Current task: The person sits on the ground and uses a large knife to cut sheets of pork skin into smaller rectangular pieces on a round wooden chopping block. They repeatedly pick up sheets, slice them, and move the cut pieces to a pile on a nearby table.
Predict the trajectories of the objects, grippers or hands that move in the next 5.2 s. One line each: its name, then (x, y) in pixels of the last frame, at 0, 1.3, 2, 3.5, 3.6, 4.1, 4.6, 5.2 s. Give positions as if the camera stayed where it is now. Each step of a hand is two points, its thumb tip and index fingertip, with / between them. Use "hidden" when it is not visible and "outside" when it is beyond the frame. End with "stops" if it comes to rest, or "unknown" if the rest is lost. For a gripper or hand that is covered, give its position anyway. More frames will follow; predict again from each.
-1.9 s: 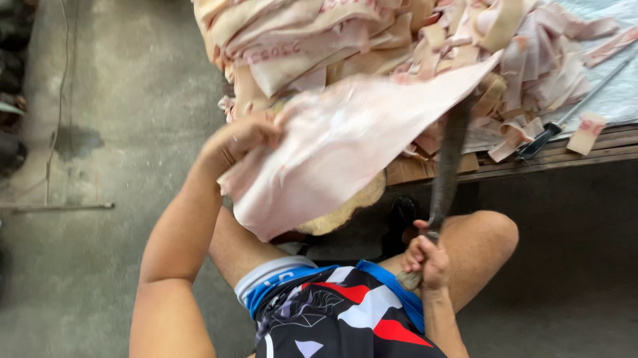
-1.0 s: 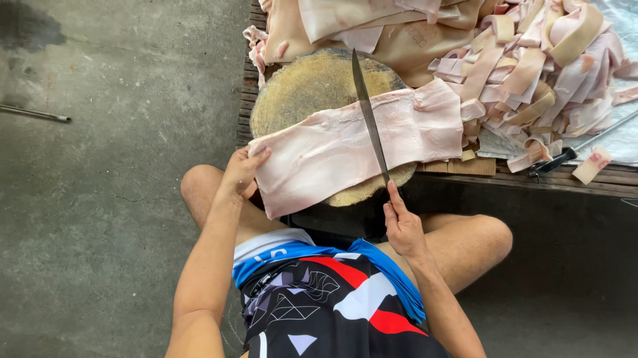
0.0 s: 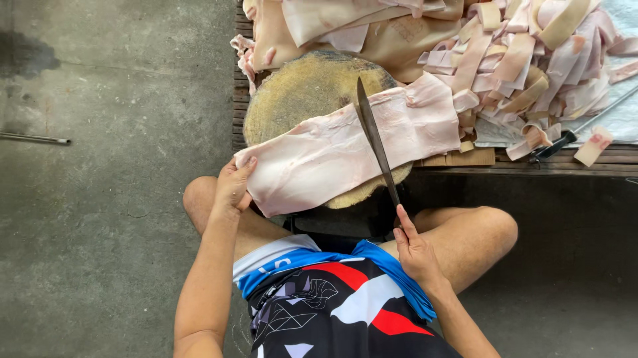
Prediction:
large knife: (379, 151) (443, 126) (368, 116) (356, 156) (353, 138) (370, 121) (334, 129) (345, 148)
long pork skin sheet: (347, 146) (316, 160) (312, 162) (313, 169) (315, 166) (307, 160) (312, 163) (299, 163)
left hand: (255, 158)/(256, 150) (260, 155)/(261, 144) (269, 152)/(268, 140) (278, 153)/(278, 141) (280, 151)/(281, 139) (272, 146)/(271, 135) (278, 145)/(278, 132) (270, 149)/(269, 139)
right hand: (395, 231)/(399, 203) (419, 240)/(443, 218) (383, 212)/(390, 185) (371, 233)/(376, 206) (367, 213)/(372, 187) (382, 229)/(391, 199) (362, 218)/(365, 189) (369, 227)/(372, 202)

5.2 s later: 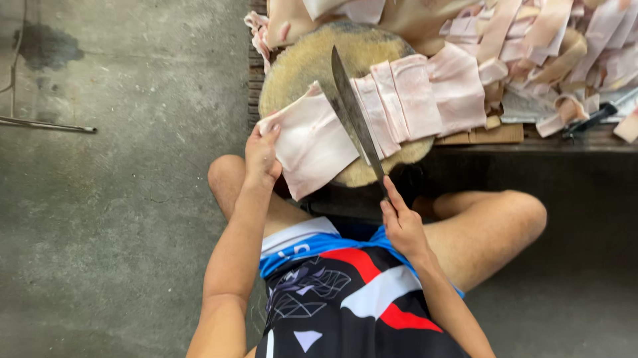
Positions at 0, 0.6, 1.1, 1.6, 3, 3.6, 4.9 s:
large knife: (360, 124) (348, 112) (373, 109) (398, 106) (380, 94) (433, 98) (351, 110)
long pork skin sheet: (312, 141) (336, 140) (342, 145) (330, 129) (335, 134) (328, 141) (354, 171)
bunch of pork skin strips: (384, 109) (384, 109) (384, 109) (423, 90) (391, 96) stops
left hand: (283, 126)/(282, 116) (308, 120)/(309, 111) (308, 123)/(309, 114) (298, 135)/(289, 128) (312, 142)/(307, 129) (299, 151)/(297, 138) (347, 168)/(352, 154)
right hand: (384, 206)/(388, 181) (369, 194)/(370, 167) (381, 211)/(385, 193) (408, 174)/(416, 147) (393, 193)/(401, 165) (415, 243)/(437, 219) (369, 202)/(378, 172)

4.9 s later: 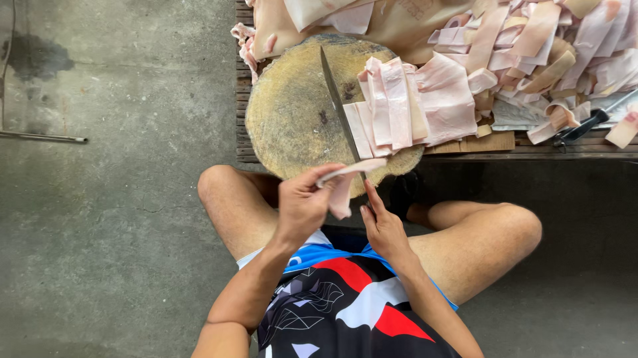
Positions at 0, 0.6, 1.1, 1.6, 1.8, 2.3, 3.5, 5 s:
large knife: (342, 117) (345, 99) (327, 126) (304, 134) (306, 127) (429, 104) (439, 110) (496, 92)
long pork skin sheet: (344, 182) (319, 149) (308, 148) (297, 148) (297, 148) hidden hidden hidden
bunch of pork skin strips: (389, 106) (389, 106) (389, 106) (389, 106) (389, 106) (386, 110) (380, 123) outside
left hand: (338, 177)/(342, 163) (290, 135)/(288, 132) (285, 132)/(284, 127) (264, 148)/(261, 139) (282, 143)/(275, 127) (369, 127)/(357, 126) (331, 161)/(405, 122) (483, 3)/(463, 1)
right hand: (363, 209)/(370, 179) (386, 229)/(389, 193) (364, 215)/(363, 186) (342, 222)/(339, 196) (352, 212)/(350, 185) (426, 192)/(440, 164) (433, 188)/(446, 162) (455, 185)/(478, 161)

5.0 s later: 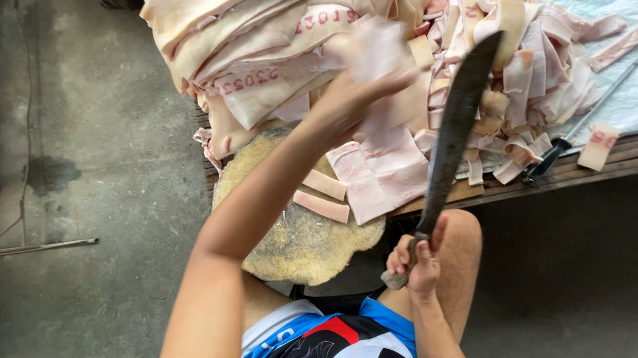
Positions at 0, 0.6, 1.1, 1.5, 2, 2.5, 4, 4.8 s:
large knife: (452, 144) (403, 141) (365, 163) (343, 173) (346, 167) (349, 157) (391, 161) (362, 169)
rectangular pork skin piece: (381, 174) (381, 174) (381, 174) (381, 174) (381, 174) (381, 174) (335, 186) (286, 189)
bunch of pork skin strips: (377, 70) (498, 18) hidden hidden hidden hidden hidden hidden
leftover pork skin strips: (322, 197) (335, 201) (235, 195) (300, 189) (235, 187) (303, 190) hidden hidden
left hand: (402, 85)/(393, 71) (335, 211)/(335, 178) (265, 185)/(268, 183) (301, 182)/(294, 177) (260, 178)/(258, 173) (302, 188)/(293, 176) (308, 203)/(312, 195) (256, 190)/(222, 167)
right hand: (425, 244)/(446, 216) (390, 241)/(415, 206) (373, 241)/(387, 203) (359, 243)/(369, 204) (362, 240)/(373, 201) (362, 249)/(376, 211) (396, 241)/(413, 203) (387, 232)/(389, 201)

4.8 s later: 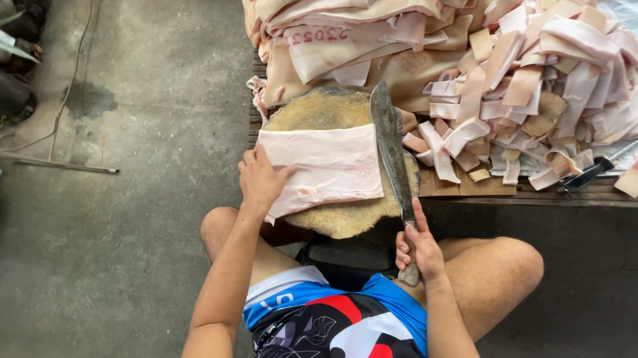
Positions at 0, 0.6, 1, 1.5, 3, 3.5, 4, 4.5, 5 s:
large knife: (395, 164) (388, 146) (367, 150) hidden (359, 160) (339, 161) (348, 175) (357, 187) (336, 148)
rectangular pork skin piece: (323, 167) (335, 180) (329, 179) (330, 178) (309, 184) (323, 188) (328, 186) (324, 188) (316, 186)
left hand: (294, 164)/(268, 137) (298, 182)/(301, 171) (285, 173)/(288, 163) (285, 174)/(287, 163) (286, 170)/(288, 159) (301, 176)/(306, 169) (300, 177)/(304, 167) (298, 171)/(298, 164) (306, 169)/(311, 163)
right hand: (409, 226)/(415, 199) (402, 234)/(408, 207) (381, 230)/(386, 204) (384, 235)/(390, 211) (385, 238)/(387, 215) (358, 240)/(360, 214) (364, 247)/(367, 223) (375, 275)/(378, 248) (361, 245)/(364, 217)

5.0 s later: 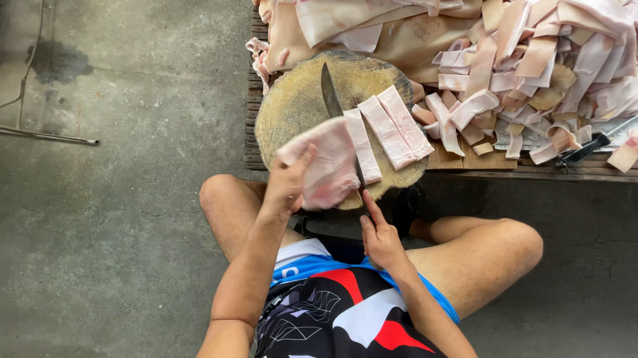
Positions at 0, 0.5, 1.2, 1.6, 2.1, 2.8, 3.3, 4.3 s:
large knife: (339, 124) (378, 134) (387, 117) (366, 126) (479, 106) (363, 112) (447, 120) (402, 121)
rectangular pork skin piece: (321, 164) (321, 123) (348, 129) (348, 148) (337, 144) (338, 145) (335, 145) (332, 151)
left hand: (311, 146)/(314, 140) (288, 127)/(293, 114) (323, 138)/(314, 123) (318, 149)/(319, 140) (301, 146)/(304, 136) (311, 146)/(314, 146) (303, 147)/(306, 142) (310, 149)/(310, 149)
right hand: (364, 224)/(367, 196) (395, 202)/(402, 174) (403, 188)/(411, 158) (387, 212)/(393, 184) (435, 242)/(469, 222) (383, 203)/(388, 175) (410, 243)/(439, 226) (397, 246)/(418, 224)

